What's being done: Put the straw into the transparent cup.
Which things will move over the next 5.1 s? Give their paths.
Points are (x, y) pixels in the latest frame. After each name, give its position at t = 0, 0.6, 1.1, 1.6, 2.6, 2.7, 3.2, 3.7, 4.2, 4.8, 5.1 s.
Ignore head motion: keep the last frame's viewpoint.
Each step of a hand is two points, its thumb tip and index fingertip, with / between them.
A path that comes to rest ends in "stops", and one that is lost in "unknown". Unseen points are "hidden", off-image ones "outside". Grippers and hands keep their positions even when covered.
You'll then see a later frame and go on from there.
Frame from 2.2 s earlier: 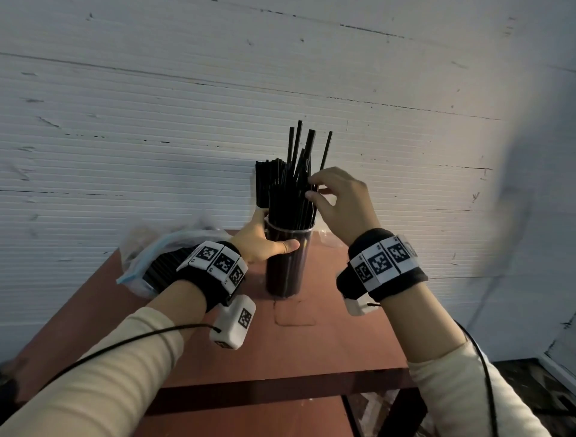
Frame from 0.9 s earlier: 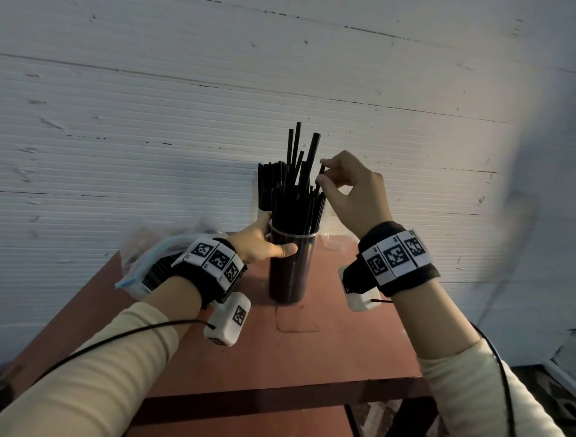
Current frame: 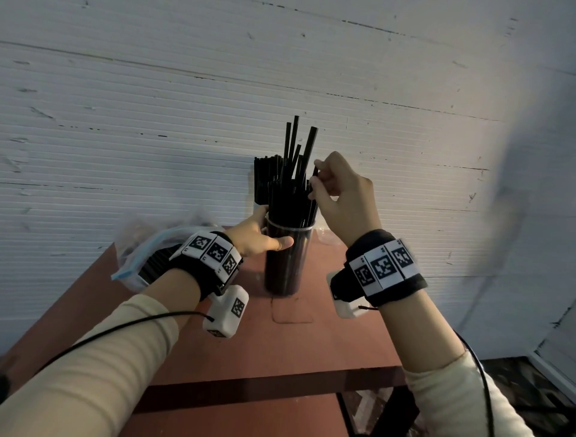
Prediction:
right hand: (317, 177)/(319, 177) (313, 209)/(314, 214) (312, 203)/(310, 209) (313, 190)/(322, 177) (317, 184)/(319, 167) (312, 193)/(312, 176) (310, 172)/(320, 138) (320, 171)/(311, 157) (302, 203)/(297, 186) (319, 179)/(319, 172) (319, 190)/(317, 188)

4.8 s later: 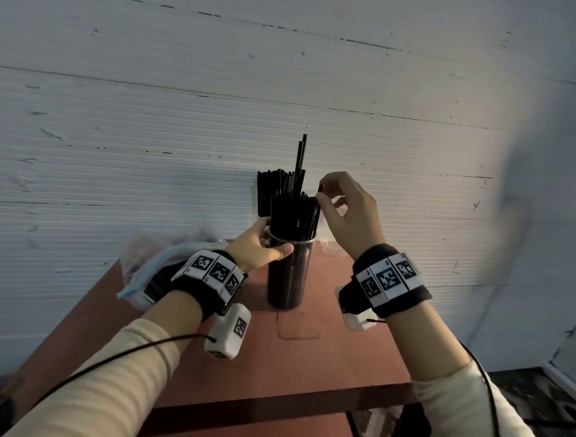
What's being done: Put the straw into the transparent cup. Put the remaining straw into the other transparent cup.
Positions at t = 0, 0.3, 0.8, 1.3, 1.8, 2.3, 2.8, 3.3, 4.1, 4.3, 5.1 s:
single black straw: (301, 164) (301, 164) (301, 164) (301, 164) (301, 164) (301, 164) (301, 164) (305, 173) (305, 174) (302, 189) hidden
left hand: (297, 249)/(285, 223) (296, 248)/(284, 223) (298, 247)/(280, 224) (288, 254)/(274, 232) (290, 252)/(272, 230) stops
right hand: (322, 193)/(322, 187) (323, 204)/(320, 202) (310, 186)/(311, 163) (306, 201)/(306, 200) (313, 216)/(318, 214) (304, 226)/(306, 231) (308, 199)/(308, 199) (301, 224)/(300, 230) (309, 166)/(314, 148) (306, 182)/(306, 158) (290, 216)/(295, 194)

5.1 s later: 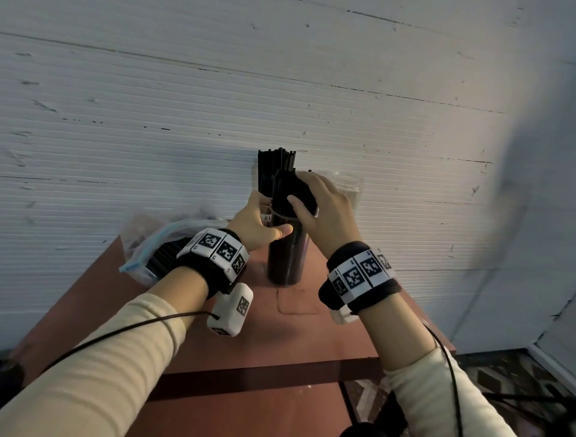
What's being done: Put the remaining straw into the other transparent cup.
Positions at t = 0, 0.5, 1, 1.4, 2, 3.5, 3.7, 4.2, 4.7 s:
tall transparent cup of black straws: (288, 248) (298, 237) (313, 217) (305, 204) (307, 188) stops
wide transparent jar: (343, 198) (343, 198) (343, 198) (343, 198) (341, 202) (291, 228) stops
first bundle of black straws: hidden hidden hidden hidden hidden hidden hidden (181, 243) (201, 239)
left hand: (292, 227)/(273, 206) (295, 219)/(282, 199) (284, 191)/(253, 176) (284, 203)/(275, 197) (285, 203)/(271, 196) (182, 212)/(197, 205) (176, 216)/(203, 200) (168, 219)/(191, 200) (175, 221)/(188, 196)
right hand: (292, 193)/(297, 171) (296, 214)/(317, 190) (307, 199)/(326, 189) (296, 187)/(323, 177) (327, 181)/(364, 172) (189, 238)/(188, 241) (179, 238)/(181, 231) (223, 225)/(204, 238) (209, 242)/(196, 235)

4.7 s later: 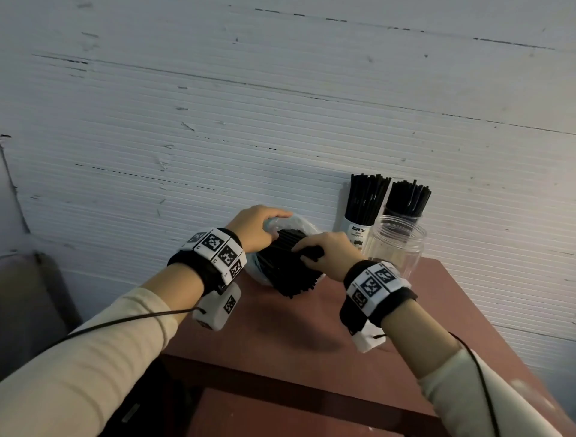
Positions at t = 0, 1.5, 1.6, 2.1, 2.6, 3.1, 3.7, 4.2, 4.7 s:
wide transparent jar: (393, 250) (393, 250) (393, 250) (393, 250) (393, 250) (393, 250) (393, 250) (392, 264) (394, 265)
first bundle of black straws: (297, 254) (324, 240) (323, 241) (367, 227) (373, 270) (367, 270) (382, 276) (488, 162) (405, 231)
left hand: (277, 234)/(290, 212) (330, 252)/(331, 251) (329, 253)/(330, 251) (372, 242)/(373, 240) (381, 288)/(378, 287) (387, 289)/(378, 295) (392, 307)/(387, 306) (421, 252)/(380, 197) (411, 252)/(390, 218)
right hand: (304, 258)/(293, 249) (333, 300)/(340, 299) (341, 279)/(344, 281) (404, 196)/(392, 163) (366, 219)/(371, 182) (358, 234)/(352, 211) (351, 285)/(349, 249) (459, 147)/(465, 150) (378, 215)/(395, 225)

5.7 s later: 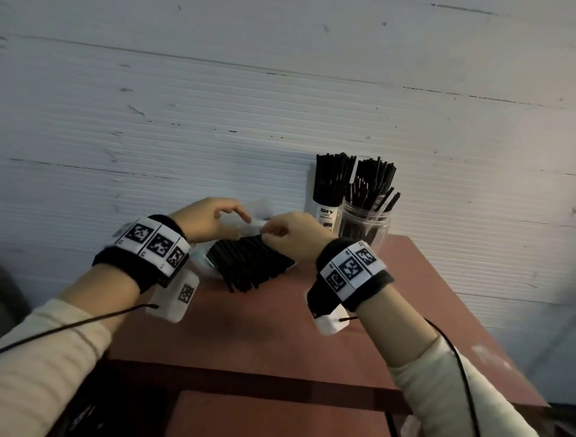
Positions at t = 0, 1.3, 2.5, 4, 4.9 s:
second bundle of black straws: hidden (246, 247) (330, 247) (356, 255) (412, 151)
left hand: (241, 234)/(252, 222) (242, 216)/(253, 209) (359, 258)/(353, 256) (381, 287)/(364, 292) (369, 229)/(361, 198)
right hand: (265, 232)/(263, 234) (252, 248)/(240, 241) (338, 200)/(324, 172) (343, 227)/(345, 229) (401, 132)/(405, 135)

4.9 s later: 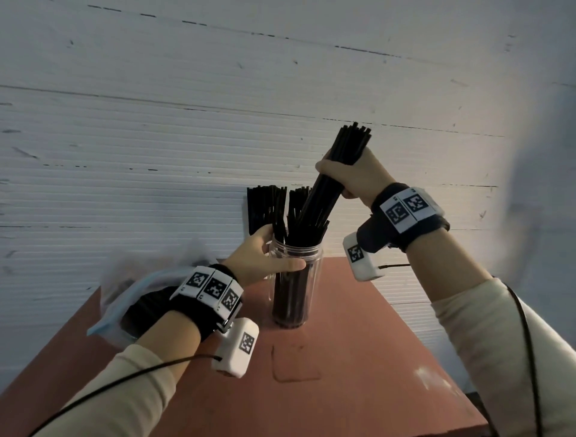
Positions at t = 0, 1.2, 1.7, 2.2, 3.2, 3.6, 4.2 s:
second bundle of black straws: (330, 183) (297, 254) (292, 252) stops
third bundle of black straws: hidden hidden hidden (158, 312) (188, 313) (233, 302) (265, 294)
left hand: (301, 264)/(292, 231) (294, 271)/(262, 220) (166, 295)/(176, 280) (144, 288)/(173, 274) (162, 314)/(186, 264) (238, 317)/(243, 289) (296, 297)/(289, 310)
right hand: (317, 165)/(322, 167) (288, 212)/(283, 191) (190, 277)/(179, 290) (156, 325)/(148, 302) (206, 319)/(178, 313) (242, 321)/(212, 311) (266, 240)/(247, 231)

